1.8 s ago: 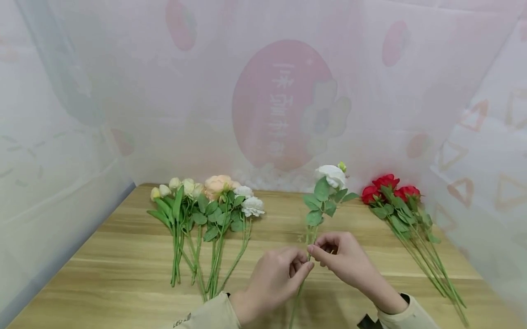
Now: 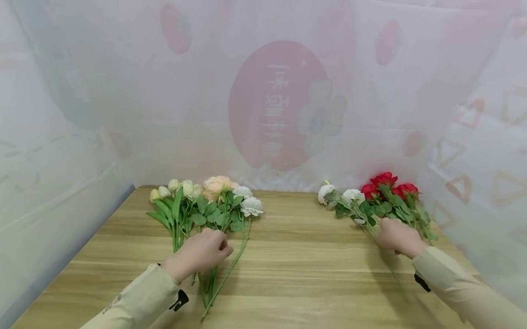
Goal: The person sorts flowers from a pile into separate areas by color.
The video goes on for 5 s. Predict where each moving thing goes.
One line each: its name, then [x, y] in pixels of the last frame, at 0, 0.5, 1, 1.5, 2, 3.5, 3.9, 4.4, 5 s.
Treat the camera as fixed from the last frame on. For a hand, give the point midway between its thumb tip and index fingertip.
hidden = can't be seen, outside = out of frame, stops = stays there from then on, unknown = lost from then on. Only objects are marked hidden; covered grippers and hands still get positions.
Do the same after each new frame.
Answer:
white double-bloom flower stem: [249, 217] [249, 217] [248, 217] [251, 217] [260, 210] [317, 178] [363, 172] [358, 189] [353, 195]
left hand: [219, 252] [225, 263] [221, 262] [223, 260] [242, 259] [258, 262] [219, 237] [219, 237] [217, 243]

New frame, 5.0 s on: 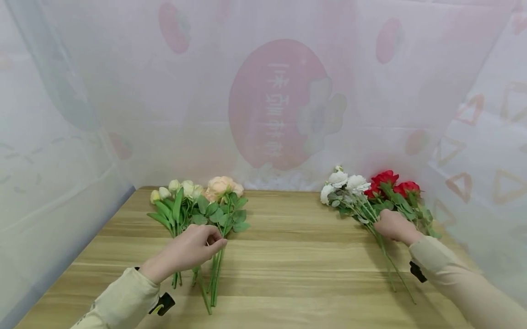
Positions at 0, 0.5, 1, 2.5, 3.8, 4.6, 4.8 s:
peach rose with full bloom: [222, 209] [222, 209] [222, 209] [223, 210] [280, 208] [294, 211] [304, 212]
left hand: [219, 244] [220, 247] [211, 241] [213, 244] [272, 252] [270, 271] [253, 268]
right hand: [373, 227] [371, 228] [357, 222] [306, 231] [283, 241] [285, 248] [296, 242]

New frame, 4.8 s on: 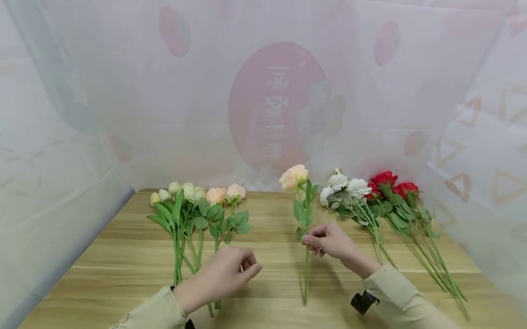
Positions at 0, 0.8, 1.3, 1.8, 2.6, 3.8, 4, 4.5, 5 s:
pale peach rose: [231, 222] [231, 222] [231, 222] [231, 222] [231, 222] [234, 223] [240, 221] [262, 203] [284, 210]
left hand: [255, 269] [236, 270] [231, 265] [221, 251] [220, 253] [222, 254] [229, 252] [256, 250] [271, 269]
right hand: [297, 243] [311, 233] [317, 223] [316, 229] [304, 237] [301, 240] [299, 240] [286, 243] [271, 248]

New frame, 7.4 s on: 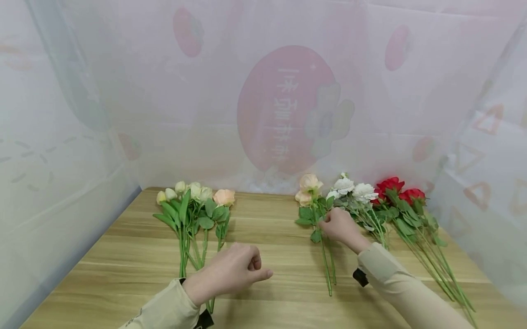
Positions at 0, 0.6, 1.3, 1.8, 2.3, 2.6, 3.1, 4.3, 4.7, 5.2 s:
peach rose with broad leaves: [221, 223] [221, 223] [221, 223] [224, 222] [229, 220] [237, 220] [255, 210] [298, 210] [323, 202] [315, 212]
left hand: [259, 272] [226, 250] [213, 253] [209, 253] [214, 249] [223, 250] [245, 245] [274, 270] [243, 264] [240, 268]
right hand: [318, 226] [314, 234] [313, 240] [314, 239] [313, 240] [313, 241] [305, 246] [288, 243] [316, 222] [321, 231]

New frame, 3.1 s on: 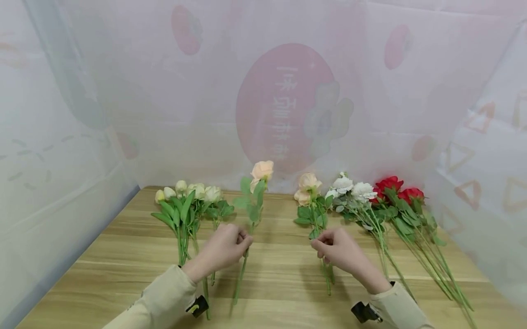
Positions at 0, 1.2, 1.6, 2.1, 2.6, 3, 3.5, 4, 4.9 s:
peach rose with broad leaves: [254, 209] [297, 209] [321, 201] [314, 211] [305, 213] [307, 210] [307, 214] [312, 215] [312, 215]
left hand: [244, 244] [272, 269] [242, 263] [239, 267] [236, 268] [235, 270] [228, 267] [208, 246] [205, 247]
right hand: [303, 245] [286, 242] [315, 222] [320, 230] [314, 232] [307, 231] [309, 232] [304, 239] [295, 244]

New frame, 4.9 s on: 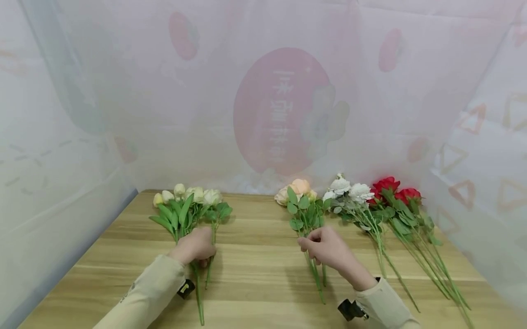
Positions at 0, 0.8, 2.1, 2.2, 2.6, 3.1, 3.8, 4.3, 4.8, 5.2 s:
cream rose: [215, 220] [228, 204] [283, 202] [283, 204] [270, 204] [265, 217] stops
left hand: [203, 250] [216, 239] [273, 258] [272, 260] [241, 274] [227, 274] [207, 258] [187, 240] [188, 249] [187, 253]
right hand: [293, 246] [292, 246] [268, 245] [266, 246] [263, 234] [259, 232] [276, 227] [295, 234] [303, 234] [302, 236]

